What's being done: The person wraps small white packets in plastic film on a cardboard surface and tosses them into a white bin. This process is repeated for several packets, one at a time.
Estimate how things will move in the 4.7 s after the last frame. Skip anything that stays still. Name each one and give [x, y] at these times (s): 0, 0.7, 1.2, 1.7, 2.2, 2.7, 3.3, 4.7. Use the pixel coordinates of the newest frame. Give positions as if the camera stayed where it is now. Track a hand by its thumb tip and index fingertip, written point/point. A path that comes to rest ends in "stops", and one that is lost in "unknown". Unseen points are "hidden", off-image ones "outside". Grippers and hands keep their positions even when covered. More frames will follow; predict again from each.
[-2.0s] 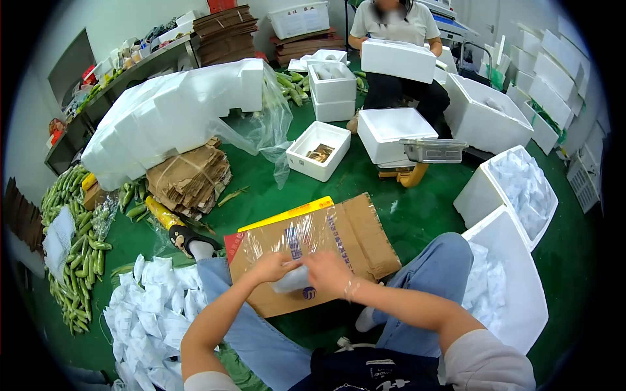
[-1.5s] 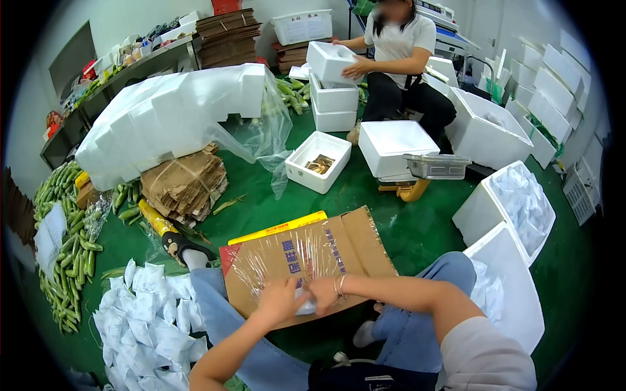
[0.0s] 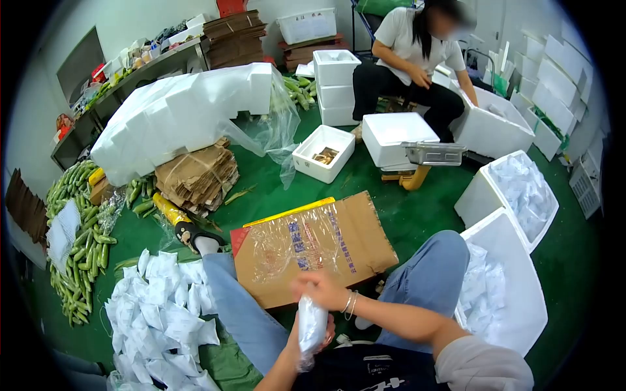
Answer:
small white packet: [311, 326] [315, 300] [412, 300] hidden hidden hidden hidden hidden
small white packet: hidden hidden hidden [194, 298] [186, 296] [302, 242] [287, 246] [301, 243]
clear plastic film: [293, 246] [293, 246] [293, 246] [293, 246] [293, 246] [293, 246] [290, 247] [305, 231]
left hand: [298, 307]/[328, 321] [296, 279]/[314, 277] [418, 316]/[406, 295] unknown
right hand: [298, 282]/[295, 294] [326, 321]/[307, 294] [426, 261]/[419, 249] unknown

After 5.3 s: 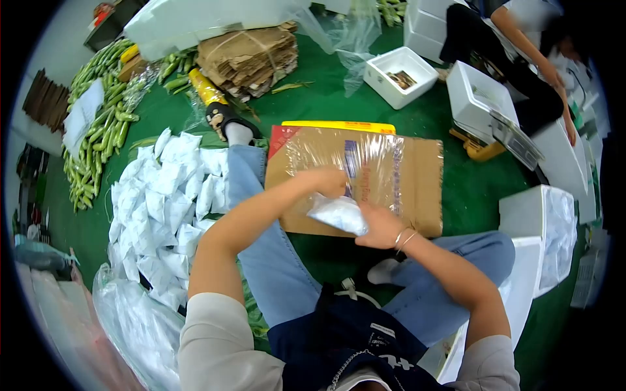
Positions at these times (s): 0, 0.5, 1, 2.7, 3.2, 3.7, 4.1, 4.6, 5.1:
small white packet: [338, 214] [352, 198] [316, 321] hidden hidden hidden hidden hidden hidden
small white packet: hidden hidden hidden [162, 300] [152, 291] [329, 179] [338, 161] [335, 168] [358, 168]
clear plastic film: [344, 164] [338, 155] [341, 159] [326, 170] [326, 170] [326, 170] [337, 158] [346, 154] [357, 156]
left hand: [345, 198]/[337, 189] [362, 182]/[354, 173] [343, 328]/[352, 321] unknown
right hand: [360, 237]/[359, 197] [344, 160]/[335, 166] [331, 202]/[322, 189] unknown

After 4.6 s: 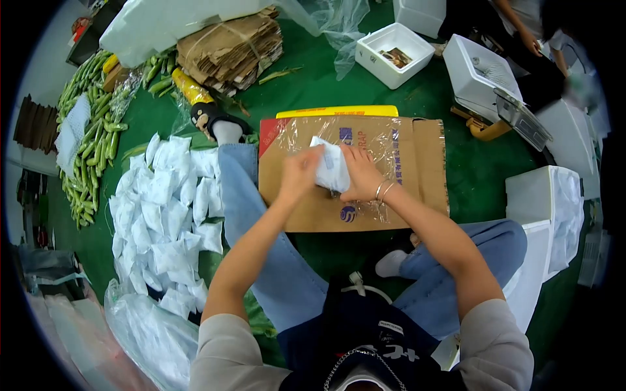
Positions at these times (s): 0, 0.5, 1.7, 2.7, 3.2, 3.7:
small white packet: [331, 166] [356, 163] [352, 189] [331, 287] [344, 278] [394, 320]
left hand: [318, 159]/[320, 151] [334, 182]/[352, 148] [359, 188]/[334, 174] [338, 249]/[367, 265] [338, 228]/[356, 226] [387, 290]/[381, 277]
right hand: [345, 194]/[345, 144] [389, 200]/[395, 189] [341, 151]/[335, 162] [346, 237]/[339, 249] [338, 292]/[336, 257] [391, 273]/[394, 264]

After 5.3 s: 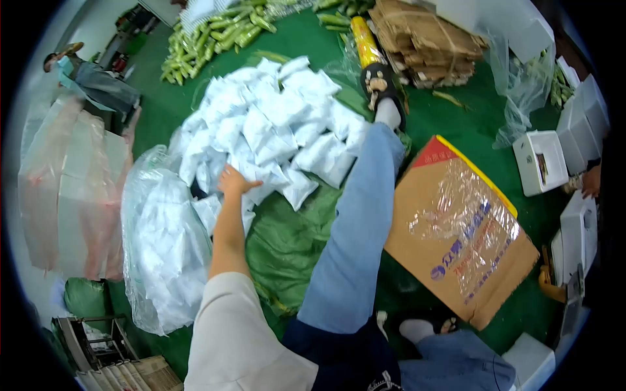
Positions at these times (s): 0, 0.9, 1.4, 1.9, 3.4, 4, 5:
small white packet: [252, 179] [344, 247] [442, 310] [438, 279] [436, 275] [442, 279] [441, 279]

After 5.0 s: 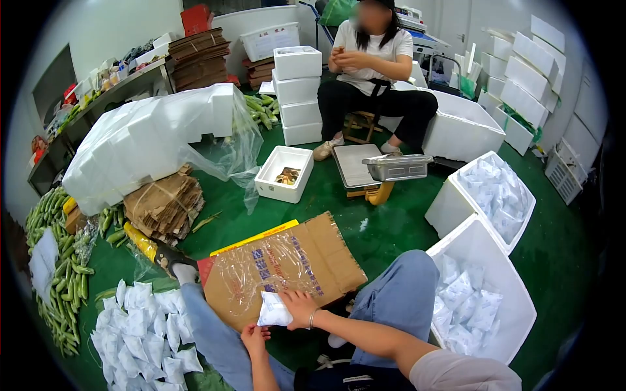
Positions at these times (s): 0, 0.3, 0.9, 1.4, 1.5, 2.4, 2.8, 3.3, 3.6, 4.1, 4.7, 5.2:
small white packet: [274, 310] [274, 310] [274, 311] [274, 310] [274, 311] [251, 268] [257, 289] [261, 307] [264, 302] [244, 285] [254, 276] [256, 304]
left hand: [257, 325]/[258, 324] [258, 325]/[259, 324] [258, 325]/[260, 324] [258, 325]/[260, 323] [258, 325]/[260, 323] [234, 303]/[233, 314] [254, 285]/[251, 275] [232, 287]/[214, 285] [236, 295]/[226, 298] [229, 284]/[232, 279] [249, 292]/[251, 264] [257, 287]/[258, 292]

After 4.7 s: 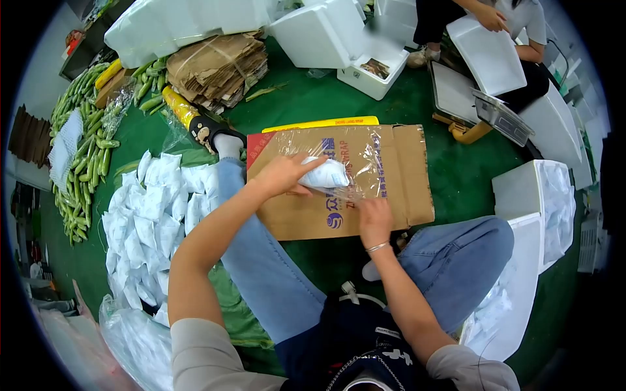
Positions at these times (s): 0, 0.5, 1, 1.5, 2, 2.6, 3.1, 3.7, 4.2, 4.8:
small white packet: [325, 174] [317, 212] [340, 199] [332, 198] [327, 328] [342, 268] [363, 302] hidden hidden hidden
small white packet: [170, 288] [170, 288] [170, 288] [170, 288] [170, 288] [170, 288] [170, 288] [170, 288] [166, 282] [284, 205]
left hand: [309, 193]/[327, 158] [326, 190]/[321, 196] [348, 202]/[331, 183] [349, 168]/[334, 179] [357, 303]/[346, 310] [327, 261]/[319, 253] [383, 277]/[385, 283] [230, 228]/[218, 217] [174, 272]/[166, 297] [302, 220]/[284, 179]
right hand: [360, 208]/[363, 200] [346, 219]/[342, 200] [353, 218]/[334, 191] [314, 162]/[306, 174] [319, 210]/[313, 195] [365, 238]/[370, 231] [386, 276]/[379, 274] [561, 266]/[561, 257] [513, 171]/[509, 165] [277, 253]/[294, 185]

